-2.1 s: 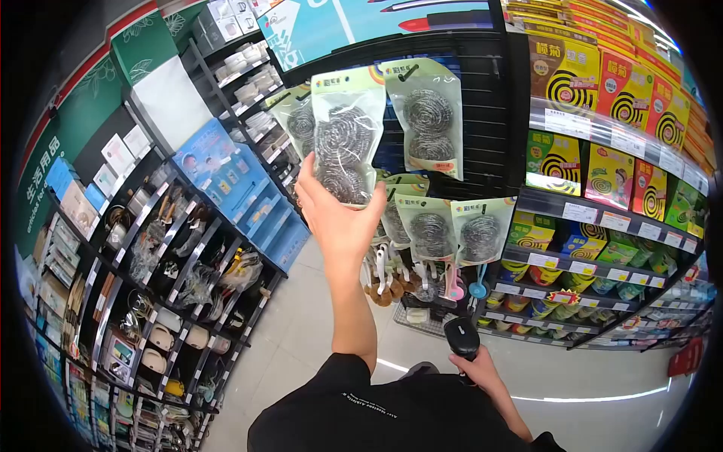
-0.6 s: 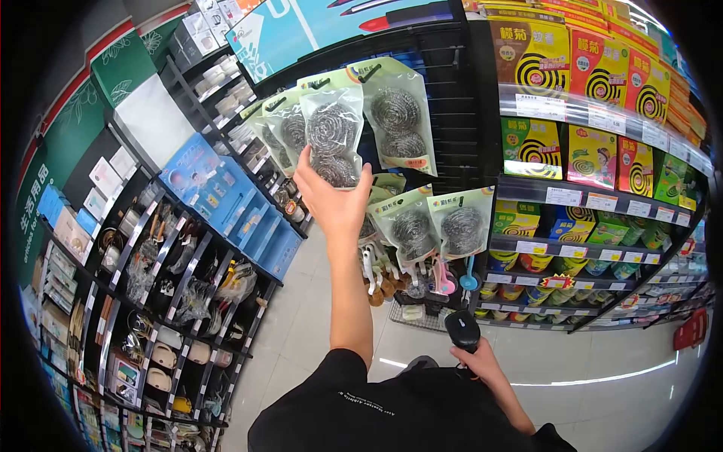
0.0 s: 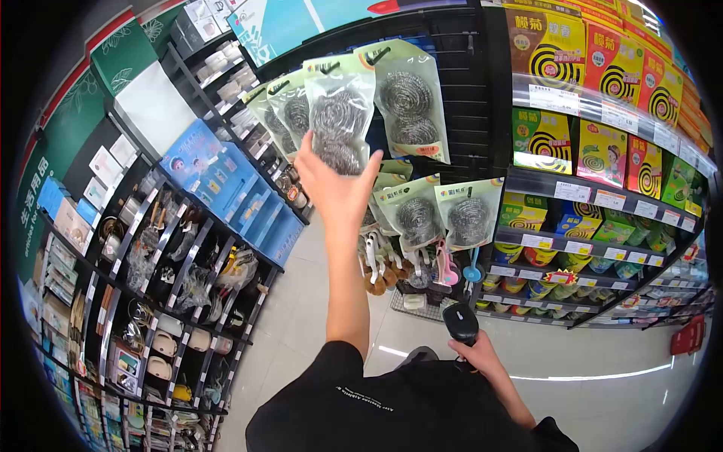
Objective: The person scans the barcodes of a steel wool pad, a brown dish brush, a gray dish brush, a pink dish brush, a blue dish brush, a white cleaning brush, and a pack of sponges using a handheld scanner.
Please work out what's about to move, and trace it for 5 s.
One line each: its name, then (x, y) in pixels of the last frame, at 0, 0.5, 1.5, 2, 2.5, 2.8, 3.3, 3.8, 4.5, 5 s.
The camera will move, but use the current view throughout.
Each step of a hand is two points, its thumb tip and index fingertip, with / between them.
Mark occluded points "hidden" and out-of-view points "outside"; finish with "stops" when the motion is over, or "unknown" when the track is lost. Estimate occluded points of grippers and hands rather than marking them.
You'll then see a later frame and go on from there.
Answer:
pack of steel wool pads: (340, 116) (390, 148) (390, 148) (390, 148) hidden hidden hidden hidden hidden hidden
brown dish brush with white handle: (375, 267) (375, 267) (362, 254) (362, 255) (342, 272) (342, 289) (326, 290) (336, 287) (365, 272) (370, 261)
black handheld barcode scanner: (461, 324) (466, 323) (402, 326) (387, 330) (380, 323) (396, 318) (367, 325) (393, 319) (399, 320) (386, 322)
left hand: (373, 155)/(308, 133) (365, 241)/(362, 239) (367, 255)/(360, 248) (369, 262)/(364, 253) (338, 267)/(337, 260) (322, 284)/(324, 277) (324, 284)/(323, 273) (327, 276)/(328, 272) (371, 266)/(366, 262) (375, 257)/(370, 254)
right hand: (450, 343)/(457, 342) (454, 341)/(460, 341) (389, 342)/(397, 343) (372, 342)/(383, 345) (365, 336)/(374, 337) (379, 332)/(384, 330) (354, 340)/(365, 333) (378, 334)/(380, 331) (382, 336)/(390, 335) (370, 338)/(381, 332)

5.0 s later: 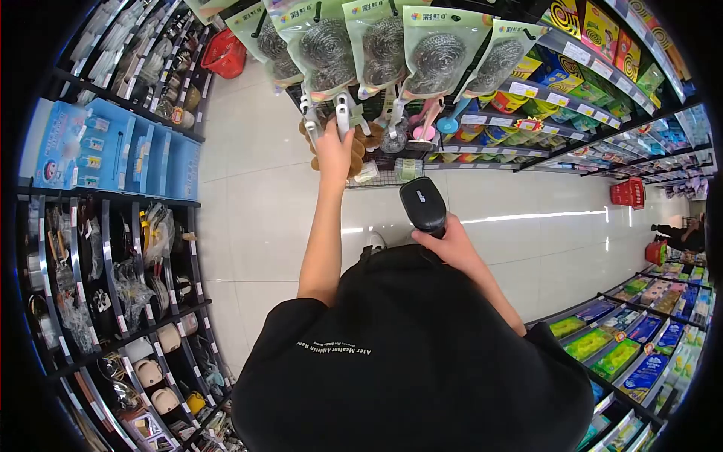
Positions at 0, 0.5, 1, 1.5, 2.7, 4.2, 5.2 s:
brown dish brush with white handle: (314, 133) (314, 133) (312, 129) (307, 138) (290, 166) (320, 184) (313, 178)
black handheld barcode scanner: (424, 206) (416, 204) (412, 209) (417, 211) (409, 208) (407, 211) (402, 216)
left hand: (351, 127)/(341, 125) (352, 131)/(339, 120) (317, 134)/(307, 130) (313, 139)/(303, 134) (261, 144)/(255, 134) (287, 181)/(277, 173) (316, 161)/(303, 151)
right hand: (414, 234)/(419, 220) (408, 234)/(413, 220) (406, 237)/(410, 224) (409, 238)/(414, 225) (404, 237)/(408, 223) (404, 236)/(409, 225) (402, 241)/(405, 229)

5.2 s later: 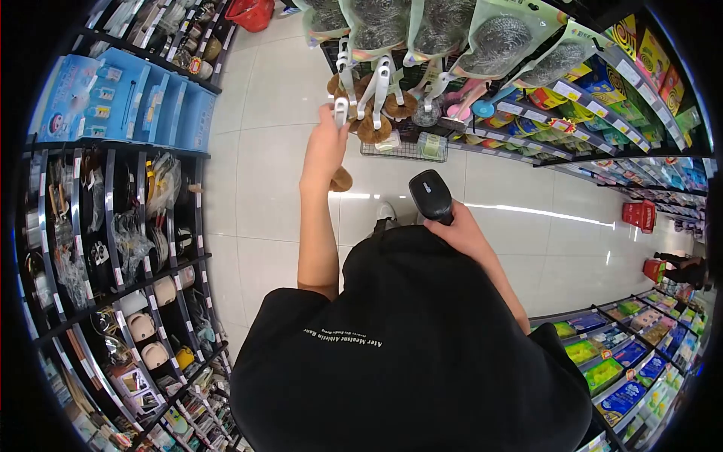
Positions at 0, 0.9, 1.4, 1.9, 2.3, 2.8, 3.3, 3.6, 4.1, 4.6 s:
brown dish brush with white handle: (340, 141) (337, 95) (333, 103) stops
steel wool scrubber with white handle: (433, 99) (433, 99) (433, 99) (433, 99) (433, 99) (442, 99) (440, 130) (432, 135) (456, 163) (453, 161)
black handheld barcode scanner: (432, 197) (432, 195) (436, 192) (455, 183) (499, 184) (541, 178) (549, 190) (549, 191) (534, 189) (517, 178)
left hand: (346, 124)/(333, 111) (342, 94)/(334, 81) (341, 122)/(343, 123) (403, 152)/(398, 154) (451, 104)/(435, 87) (462, 90)/(450, 83) (454, 107)/(442, 98) (435, 128)/(418, 117) (444, 179)/(425, 154) (441, 154)/(428, 131)
right hand: (427, 223)/(431, 210) (428, 222)/(432, 207) (431, 219)/(435, 203) (450, 211)/(453, 196) (497, 208)/(498, 191) (539, 201)/(537, 187) (549, 211)/(547, 198) (549, 212)/(546, 201) (533, 207)/(531, 199) (515, 198)/(514, 190)

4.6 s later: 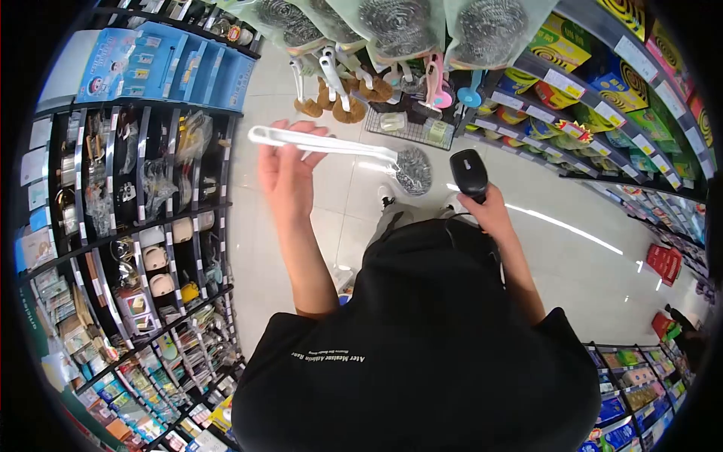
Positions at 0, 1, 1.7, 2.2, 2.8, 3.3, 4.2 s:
steel wool scrubber with white handle: (345, 148) (374, 121) (374, 94) (395, 87) (401, 81) stops
white and teal brush with gray scouring head: hidden hidden hidden hidden (431, 83) (438, 88) (428, 116)
black handheld barcode scanner: (470, 175) (424, 176) (419, 175) (413, 185) (441, 183) (488, 181) (504, 180)
left hand: (291, 144)/(289, 124) (367, 115)/(359, 106) (362, 87)/(353, 83) (380, 83)/(371, 80) (386, 87)/(371, 77) (445, 97)/(428, 89) (424, 111)/(407, 90)
right hand: (460, 197)/(466, 188) (410, 195)/(421, 191) (407, 198)/(418, 187) (400, 205)/(412, 195) (428, 205)/(439, 192) (477, 204)/(484, 191) (499, 203)/(501, 190)

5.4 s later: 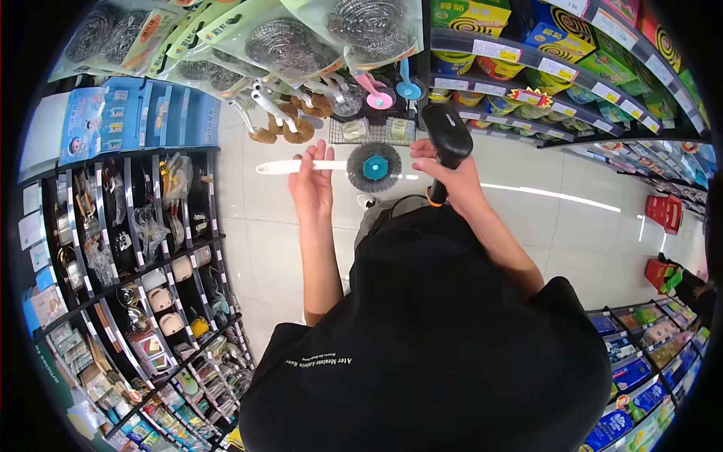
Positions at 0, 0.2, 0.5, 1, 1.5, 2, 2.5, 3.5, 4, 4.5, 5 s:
white and teal brush with gray scouring head: (333, 166) (339, 167) (328, 170) (263, 169) (221, 190) (220, 182) (246, 172) (257, 165) (258, 168) (264, 161) (268, 162)
black handheld barcode scanner: (446, 138) (440, 136) (420, 143) (374, 140) (322, 164) (327, 155) (355, 152) (360, 144) (353, 146) (358, 146) (360, 147)
left hand: (304, 154)/(304, 154) (310, 156)/(310, 160) (307, 158)/(309, 155) (297, 174)/(296, 173) (271, 194)/(256, 170) (283, 194)/(257, 168) (288, 177)/(279, 166) (308, 178)/(287, 148) (311, 188)/(282, 144) (313, 183)/(295, 153) (310, 182)/(296, 153)
right hand: (422, 165)/(420, 136) (409, 167)/(413, 135) (397, 176)/(403, 154) (346, 176)/(355, 147) (310, 172)/(313, 154) (306, 173)/(320, 151) (324, 184)/(333, 160) (325, 178)/(342, 156) (321, 180)/(338, 153) (326, 179)/(342, 158) (328, 178)/(345, 162)

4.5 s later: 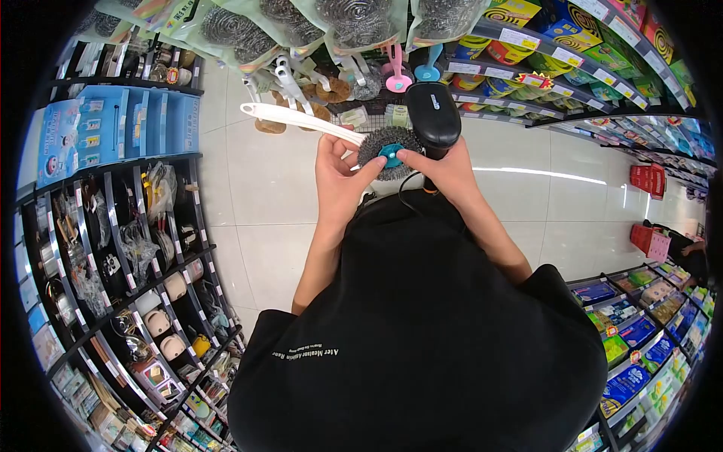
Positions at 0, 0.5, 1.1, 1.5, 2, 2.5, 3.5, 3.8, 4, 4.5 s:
white and teal brush with gray scouring head: (337, 131) (341, 132) (343, 132) (347, 130) (341, 131) (327, 142) (329, 160) (329, 157) (328, 152) (329, 150)
black handheld barcode scanner: (433, 120) (435, 120) (433, 124) (437, 128) (444, 130) (447, 136) (459, 133) (448, 132) (443, 130) (442, 125)
left hand: (381, 159)/(354, 128) (377, 159)/(354, 128) (363, 149)/(364, 134) (352, 145)/(364, 135) (371, 162)/(366, 131) (381, 176)/(372, 136) (392, 173)/(380, 141) (388, 178)/(379, 142) (385, 180)/(372, 137) (397, 180)/(382, 135)
right hand: (399, 154)/(411, 132) (402, 153)/(415, 137) (407, 153)/(416, 142) (414, 150)/(417, 132) (422, 143)/(423, 134) (422, 154)/(422, 141) (421, 162)/(427, 126) (416, 171)/(418, 131) (410, 175)/(413, 133) (413, 154)/(413, 133)

